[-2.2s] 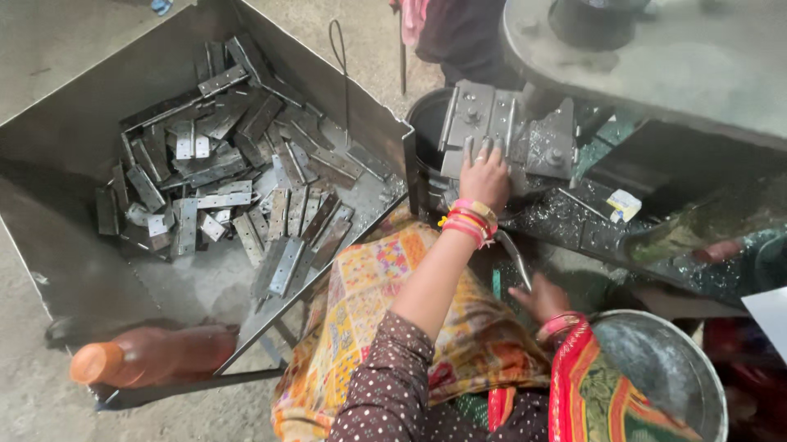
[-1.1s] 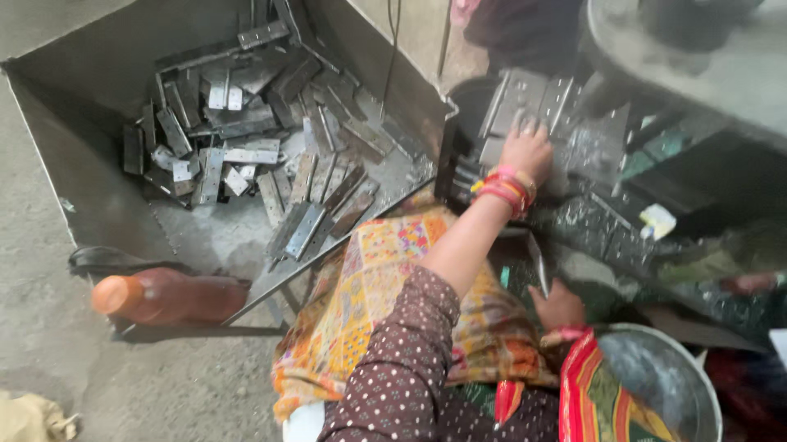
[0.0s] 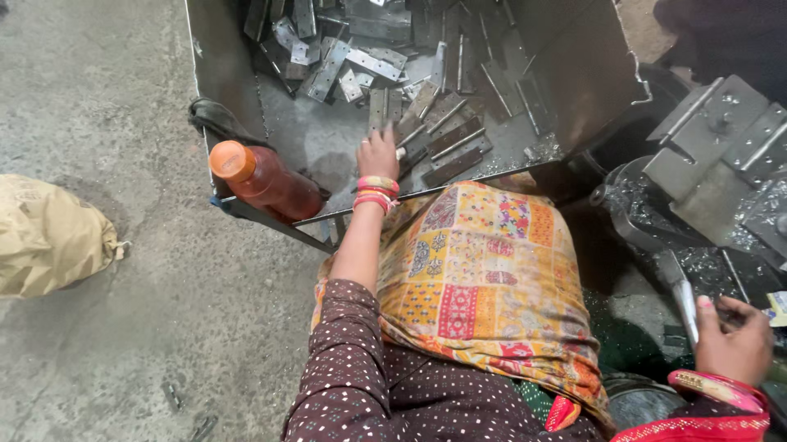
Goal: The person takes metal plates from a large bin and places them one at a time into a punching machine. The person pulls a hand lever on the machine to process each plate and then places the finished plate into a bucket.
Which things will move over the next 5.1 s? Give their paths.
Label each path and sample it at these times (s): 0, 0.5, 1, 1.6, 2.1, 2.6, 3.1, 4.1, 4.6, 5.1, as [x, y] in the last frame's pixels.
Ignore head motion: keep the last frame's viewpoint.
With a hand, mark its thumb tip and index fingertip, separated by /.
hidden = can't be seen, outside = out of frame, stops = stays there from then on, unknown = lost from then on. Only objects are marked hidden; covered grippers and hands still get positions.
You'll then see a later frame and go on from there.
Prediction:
metal hand lever: [682, 298] [670, 299] [666, 295] [608, 302] [618, 293] [630, 289] [632, 285] [680, 312] [679, 311] [660, 293]
blue-grey hinge plate: [406, 160] [506, 140] [746, 223] [741, 207] [745, 181] [755, 171] [759, 156] [761, 248] [741, 197] [749, 206]
left hand: [391, 148]/[389, 124] [465, 140]/[473, 115] [683, 256]/[676, 228] [684, 229]/[691, 201] [694, 214]/[691, 195] [696, 210]/[702, 189] [704, 189]/[708, 175] [725, 263]/[730, 255] [700, 225]/[714, 195] [696, 241]/[702, 219]
right hand: [704, 311]/[724, 318] [682, 309]/[706, 313] [677, 309]/[702, 306] [589, 328]/[617, 331] [600, 319]/[624, 321] [608, 315]/[635, 323] [610, 313]/[637, 321] [731, 318]/[764, 322] [722, 317]/[758, 321] [673, 311]/[704, 313]

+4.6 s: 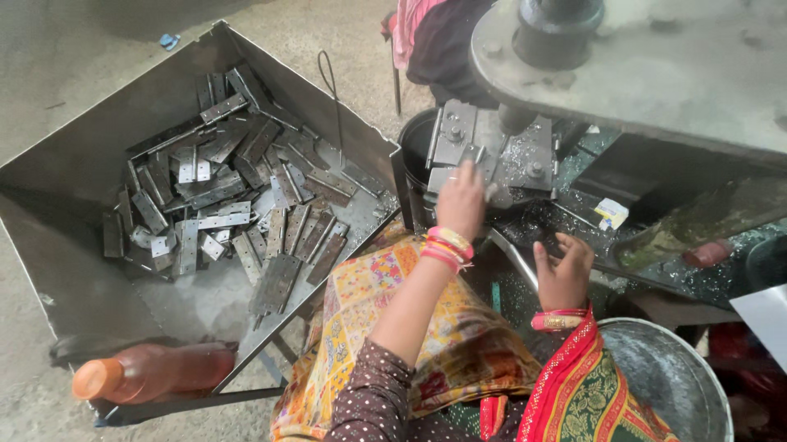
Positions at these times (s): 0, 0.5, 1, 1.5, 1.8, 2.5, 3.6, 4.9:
metal hand lever: [514, 257] [502, 250] [511, 252] [506, 261] [504, 267] [515, 265] [526, 245] [523, 245]
blue-grey hinge plate: [476, 165] [486, 167] [485, 158] [484, 150] [487, 135] [490, 123] [498, 123] [498, 123]
rusty brown hinge plate: [316, 238] [316, 238] [316, 238] [316, 238] [316, 238] [316, 238] [320, 225] [337, 210]
left hand: [483, 192]/[476, 168] [487, 203]/[483, 187] [483, 192]/[478, 178] [483, 186]/[478, 171] [489, 174]/[484, 160] [484, 171]/[486, 168] [329, 245]/[328, 240] [346, 204]/[351, 194]
right hand: [537, 244]/[561, 233] [516, 258]/[538, 247] [509, 277]/[532, 273] [508, 285]/[527, 279] [504, 295]/[523, 291] [512, 295]/[533, 298] [536, 245]/[556, 240] [533, 249]/[551, 243]

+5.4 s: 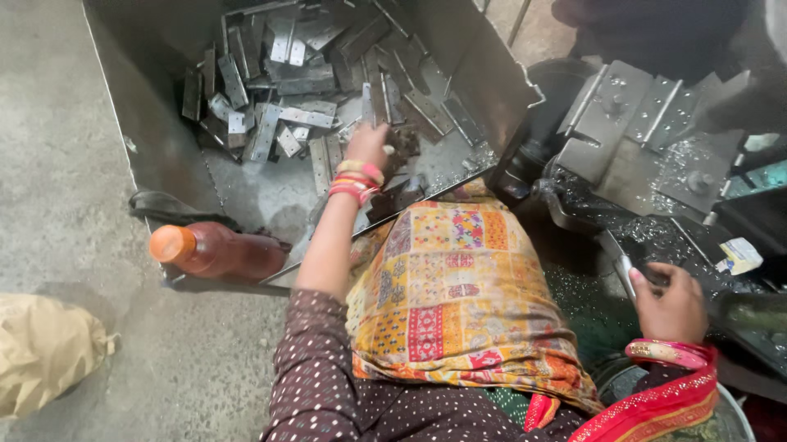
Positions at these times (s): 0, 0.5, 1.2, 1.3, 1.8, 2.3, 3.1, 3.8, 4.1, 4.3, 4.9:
metal hand lever: [621, 265] [601, 260] [610, 264] [609, 261] [609, 268] [582, 288] [579, 279] [587, 261] [572, 277] [599, 261] [616, 277]
rusty brown hinge plate: [396, 145] [552, 147] [645, 196] [649, 195] [652, 178] [653, 172] [644, 156] [647, 126] [646, 118] [646, 131] [670, 185]
left hand: [388, 148]/[385, 133] [524, 108]/[518, 91] [568, 217]/[584, 168] [607, 233]/[589, 191] [614, 214]/[610, 188] [603, 215]/[608, 189] [614, 197]/[607, 180] [608, 167]/[613, 155] [607, 157]/[608, 154] [608, 174]/[607, 171] [644, 204]/[651, 195]
right hand: [634, 274]/[655, 274] [617, 281]/[636, 275] [623, 285]/[639, 277] [623, 286]/[638, 280] [625, 286]/[636, 281] [572, 311]/[597, 308] [565, 309]/[592, 306] [574, 296]/[604, 300] [557, 310]/[579, 313] [605, 283]/[629, 287] [646, 279]/[676, 273]

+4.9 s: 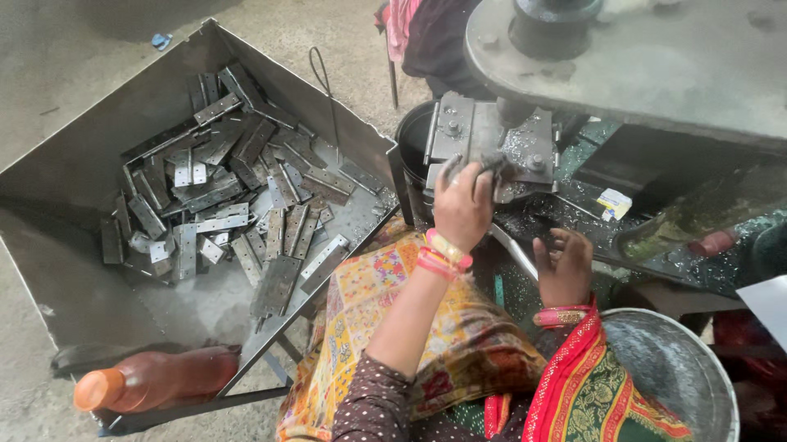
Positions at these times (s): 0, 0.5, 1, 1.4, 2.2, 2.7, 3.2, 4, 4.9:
metal hand lever: [514, 250] [516, 254] [506, 268] [512, 247] [507, 267] [516, 268] [525, 252] [517, 251] [512, 257]
rusty brown hinge plate: [488, 168] [467, 163] [484, 165] [482, 153] [482, 137] [487, 122] stops
tarnished hinge plate: [295, 231] [295, 231] [295, 231] [295, 231] [295, 231] [295, 231] [295, 231] [330, 210] [485, 174]
left hand: [490, 187]/[491, 178] [474, 188]/[450, 169] [484, 201]/[479, 179] [482, 185]/[477, 172] [483, 175]/[480, 164] [486, 165]/[487, 160] [356, 211]/[347, 195] [327, 231]/[322, 219] [487, 210]/[481, 191]
right hand: [535, 243]/[556, 231] [535, 245]/[550, 235] [505, 285]/[523, 274] [516, 279]/[538, 271] [507, 293]/[527, 286] [515, 296]/[537, 291] [523, 266]/[545, 255] [517, 268]/[534, 259] [506, 282]/[529, 268]

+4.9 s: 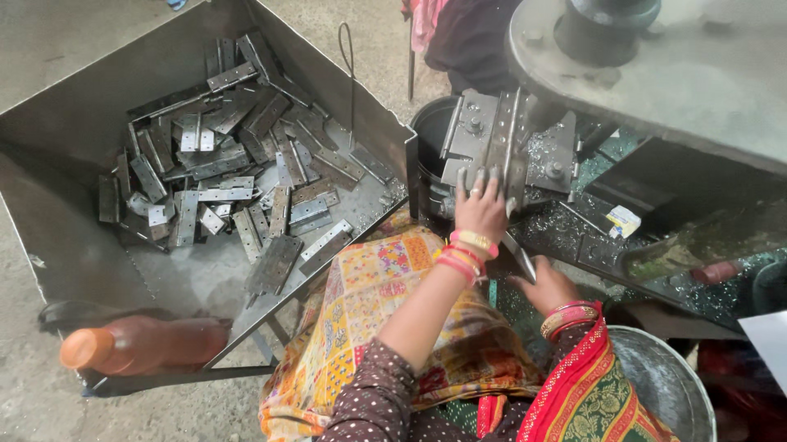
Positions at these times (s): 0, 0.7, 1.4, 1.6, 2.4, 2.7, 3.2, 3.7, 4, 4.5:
tarnished hinge plate: [507, 169] [506, 163] [511, 150] [511, 137] [518, 112] [512, 146] [517, 184] [495, 169] [509, 170] [512, 160]
left hand: [503, 206]/[498, 187] [500, 203]/[499, 190] [508, 184]/[504, 171] [510, 171]/[506, 158] [504, 159]/[507, 153] [504, 192]/[506, 182] [515, 195]/[511, 187] [495, 186]/[472, 159] [511, 204]/[498, 181] [500, 194]/[500, 173]
right hand: [511, 279]/[535, 269] [514, 295]/[533, 293] [519, 292]/[542, 286] [523, 279]/[546, 275] [511, 296]/[535, 293] [535, 246]/[572, 231] [552, 240]/[588, 232] [550, 247]/[576, 235] [541, 246]/[566, 235] [514, 280]/[536, 282]

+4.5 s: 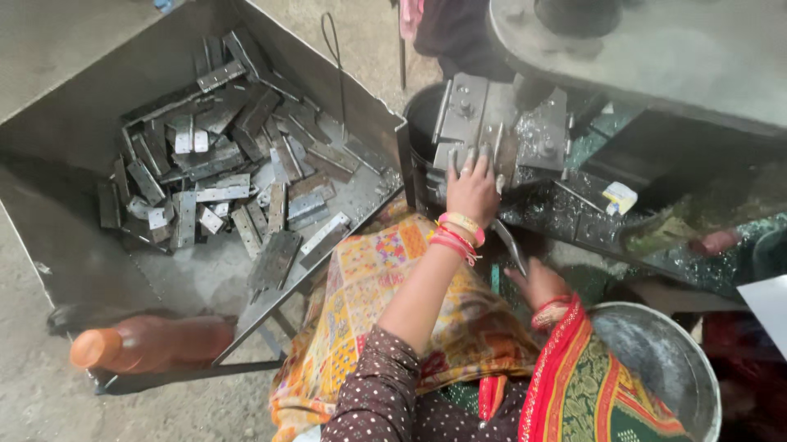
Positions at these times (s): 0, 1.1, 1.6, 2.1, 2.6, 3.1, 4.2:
metal hand lever: [510, 246] [511, 251] [519, 237] [516, 241] [517, 245] [540, 236] [524, 240]
tarnished hinge plate: [498, 151] [497, 130] [494, 136] [501, 116] [502, 118] [496, 105] [496, 105]
grey hinge plate: [277, 207] [277, 207] [277, 207] [277, 207] [277, 207] [277, 207] [327, 161]
left hand: [489, 186]/[488, 165] [495, 175]/[488, 158] [504, 209]/[498, 187] [495, 164]/[494, 156] [495, 157]/[494, 155] [427, 164]/[418, 150] [319, 184]/[320, 165]
right hand: [508, 271]/[530, 272] [511, 283]/[530, 283] [512, 261]/[540, 258] [513, 271]/[537, 273] [515, 275]/[539, 274] [541, 254]/[566, 251] [530, 253]/[546, 246]

